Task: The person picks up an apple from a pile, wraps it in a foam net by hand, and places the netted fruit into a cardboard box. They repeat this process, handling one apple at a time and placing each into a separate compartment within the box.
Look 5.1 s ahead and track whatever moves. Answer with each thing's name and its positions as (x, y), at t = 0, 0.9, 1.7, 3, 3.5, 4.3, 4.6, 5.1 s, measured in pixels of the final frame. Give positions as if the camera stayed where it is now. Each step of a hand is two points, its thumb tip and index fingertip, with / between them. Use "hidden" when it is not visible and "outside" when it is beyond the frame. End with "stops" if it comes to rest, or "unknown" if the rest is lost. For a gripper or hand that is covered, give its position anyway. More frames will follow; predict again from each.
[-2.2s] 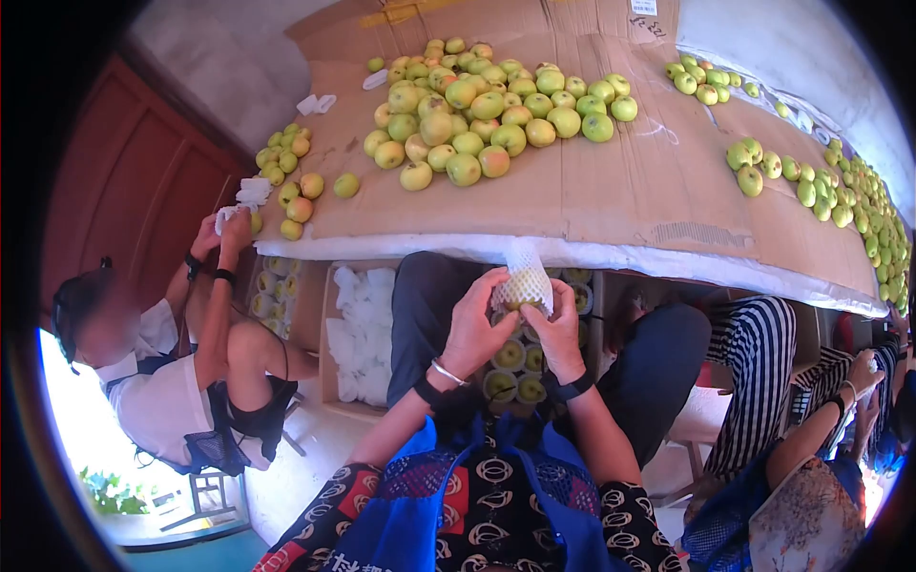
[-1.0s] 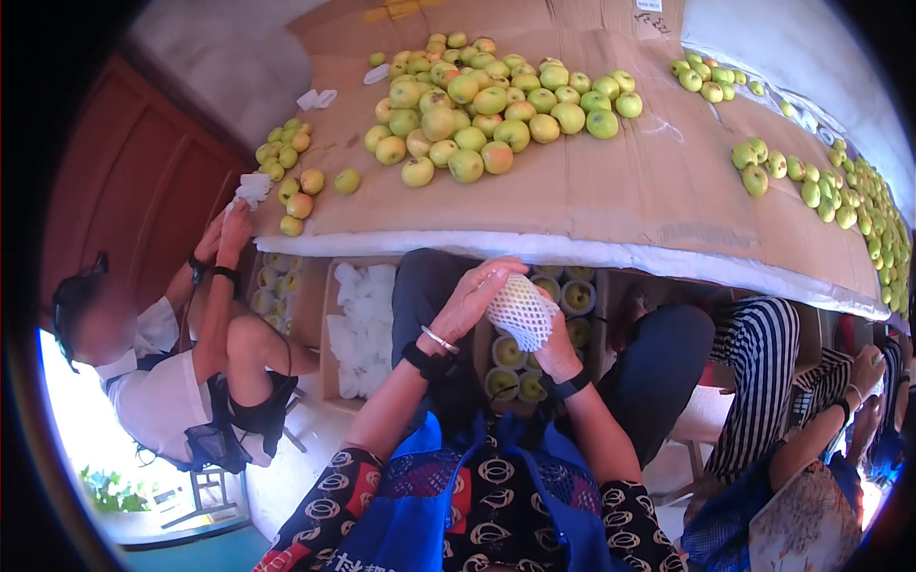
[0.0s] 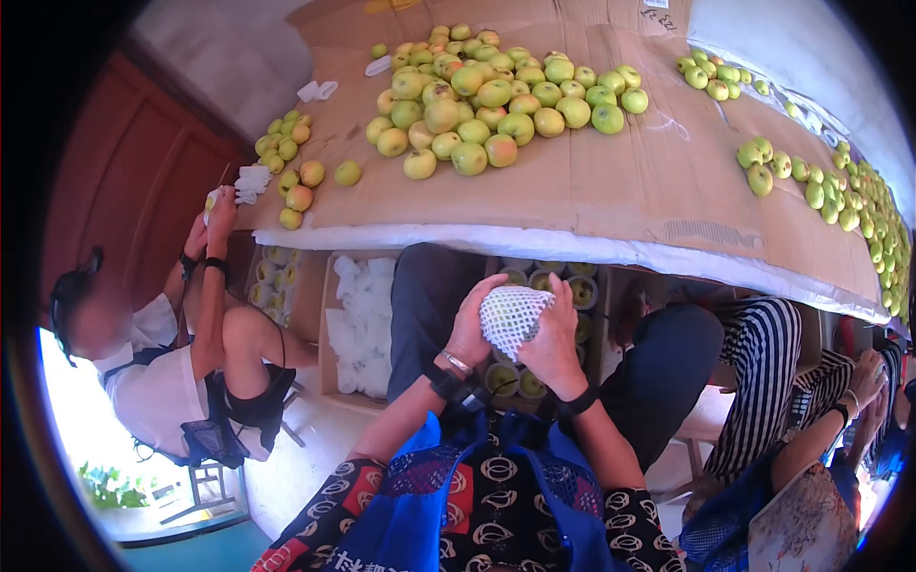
yellow-green apple: (512, 316) (498, 294) (516, 310) (519, 323) (514, 328) (500, 313) stops
white foam net: (514, 319) (498, 294) (516, 310) (509, 326) (506, 328) (500, 321) (500, 310) (495, 313)
left hand: (485, 285)/(506, 277) (472, 277)/(503, 268) (487, 277)/(530, 281) (512, 306)/(521, 308) (491, 297)/(511, 311) (479, 285)/(512, 283) (475, 284)/(504, 287) (478, 286)/(503, 289)
right hand: (510, 333)/(531, 301) (517, 333)/(549, 272) (499, 337)/(527, 284) (513, 328)/(524, 294) (509, 337)/(519, 306) (536, 309)/(535, 292) (533, 322)/(525, 302) (519, 325)/(523, 314)

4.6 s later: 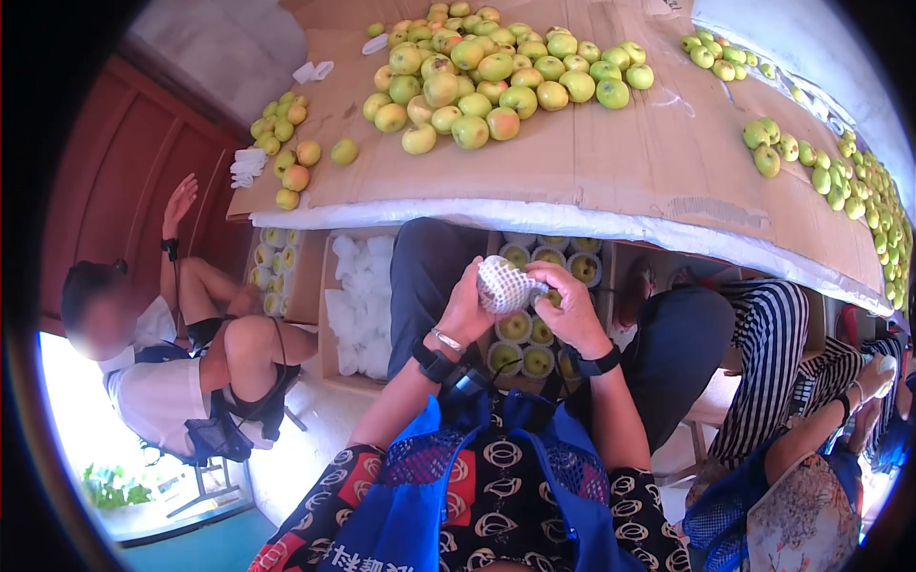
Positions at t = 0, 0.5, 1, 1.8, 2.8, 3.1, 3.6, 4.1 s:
yellow-green apple: (502, 286) (504, 282) (493, 266) (496, 281) (515, 293) (513, 290) (517, 302) (507, 300)
white foam net: (504, 286) (499, 289) (493, 275) (496, 285) (507, 293) (506, 291) (513, 303) (502, 300)
left hand: (477, 260)/(508, 263) (480, 262)/(507, 265) (458, 255)/(492, 240) (463, 271)/(500, 253) (518, 294)/(511, 273) (507, 283)/(507, 276) (499, 263)/(527, 274) (490, 271)/(517, 274)
right hand: (538, 299)/(530, 278) (523, 301)/(528, 290) (553, 280)/(551, 275) (541, 282)/(536, 279) (490, 316)/(531, 257) (492, 308)/(532, 256) (494, 322)/(528, 265) (493, 319)/(516, 267)

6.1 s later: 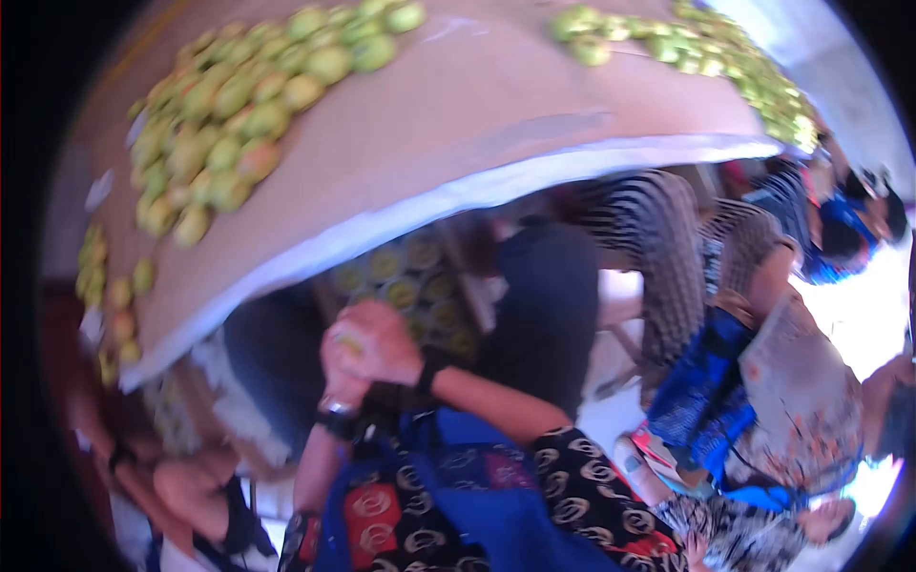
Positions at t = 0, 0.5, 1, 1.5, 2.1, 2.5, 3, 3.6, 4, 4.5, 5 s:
yellow-green apple: (349, 345) (321, 374) (365, 401) (438, 300) (440, 283) stops
white foam net: hidden (301, 410) (343, 431) (424, 316) (429, 288) (425, 287) (422, 311) stops
white foam net: hidden hidden hidden hidden hidden hidden hidden hidden hidden (250, 452) (228, 458)
left hand: (340, 327)/(353, 321) (289, 355)/(317, 328) (340, 368)/(371, 361) (322, 354)/(339, 343) (333, 352)/(345, 344) (338, 350)/(348, 342) (262, 377)/(271, 357) (291, 423)/(288, 415) (288, 436)/(277, 426) (239, 464)/(231, 451) (220, 468)/(214, 460)
right hand: (343, 353)/(342, 333) (395, 332)/(388, 313) (369, 409)/(360, 392) (438, 296)/(440, 307) (438, 285)/(441, 289) (437, 281)/(440, 290) (436, 294)/(431, 299) outside outside outside/(375, 552) outside/(429, 567)

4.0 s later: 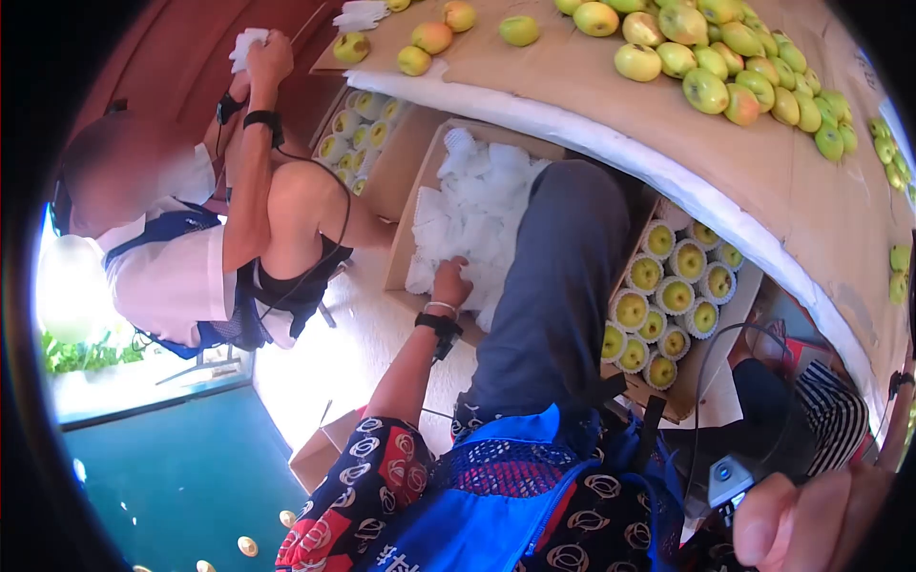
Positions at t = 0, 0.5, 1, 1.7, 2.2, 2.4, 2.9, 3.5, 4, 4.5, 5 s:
white foam net: hidden (454, 264) (414, 241) (713, 323) (714, 343) (709, 336) (700, 361) (689, 355) (685, 351) (699, 375) (698, 336)
left hand: (463, 282)/(464, 265) (427, 259)/(432, 241) (394, 239)/(394, 226) (702, 312)/(716, 323) (693, 322)/(708, 338) (693, 310)/(699, 306) (695, 340)/(710, 327) (702, 332)/(711, 333) (696, 312)/(702, 333) (705, 327)/(713, 346) (693, 316)/(703, 298)
right hand: (823, 556)/(831, 538) (797, 539)/(817, 511) (817, 555)/(850, 522) (730, 360)/(746, 328) (738, 367)/(741, 336) (735, 353)/(737, 338) (723, 362)/(723, 353) (710, 352)/(711, 337) (715, 345)/(707, 325) (730, 336)/(715, 321) (707, 342)/(698, 322)

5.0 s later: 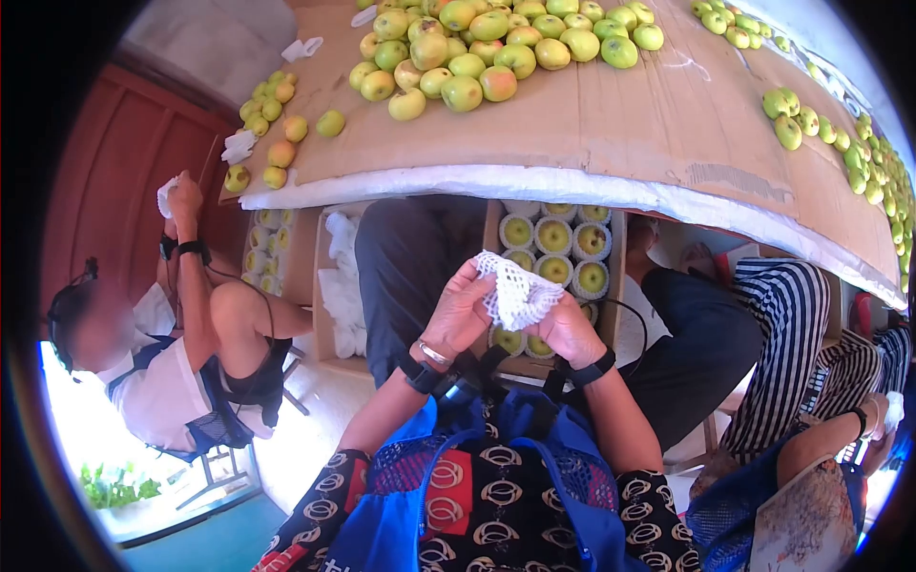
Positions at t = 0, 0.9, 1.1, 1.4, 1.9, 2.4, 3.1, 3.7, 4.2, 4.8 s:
white foam net: (517, 292) (521, 279) (510, 277) (489, 256) (541, 281) (542, 301) (525, 294) (509, 258) (425, 170) (442, 177)
left hand: (491, 276)/(497, 258) (517, 286)/(503, 258) (504, 278)/(505, 264) (474, 258)/(487, 247) (518, 281)/(525, 276) (532, 304)/(531, 281) (494, 267)/(497, 270) (462, 235)/(457, 228) (380, 163)/(385, 156) (403, 157)/(413, 156)
right hand: (535, 293)/(521, 280) (551, 281)/(548, 261) (540, 289)/(547, 264) (527, 296)/(550, 252) (575, 267)/(552, 252) (560, 263)/(553, 262) (554, 266)/(555, 274) (551, 221)/(563, 202) (575, 79)/(597, 62) (618, 71)/(635, 59)

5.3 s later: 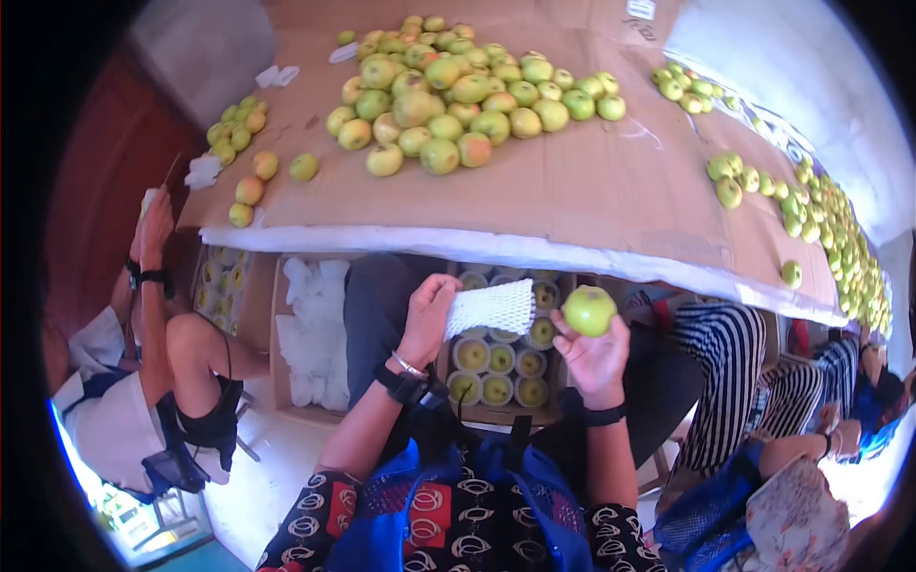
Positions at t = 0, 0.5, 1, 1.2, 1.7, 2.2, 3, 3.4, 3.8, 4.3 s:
white foam net: (490, 309) (500, 326) (507, 327) (532, 324) (511, 321) (506, 318) (487, 293) (480, 303) (503, 312) (508, 314)
green apple: (588, 310) (569, 337) (563, 332) (558, 334) (527, 340) (529, 325) (478, 310) (473, 308) (503, 322) (512, 322)
left hand: (449, 289)/(456, 292) (470, 304)/(477, 308) (469, 303)/(473, 301) (488, 310)/(494, 304) (501, 332)/(502, 325) (511, 334)/(506, 322) (480, 325)/(469, 291) (475, 323)/(463, 288) (493, 334)/(484, 304) (495, 338)/(497, 329)
right hand: (615, 316)/(585, 291) (586, 348)/(565, 320) (579, 337)/(558, 319) (561, 344)/(558, 318) (518, 356)/(537, 324) (511, 338)/(554, 300) (507, 321)/(507, 313) (483, 351)/(489, 334) (500, 337)/(521, 314) (502, 340)/(520, 314)

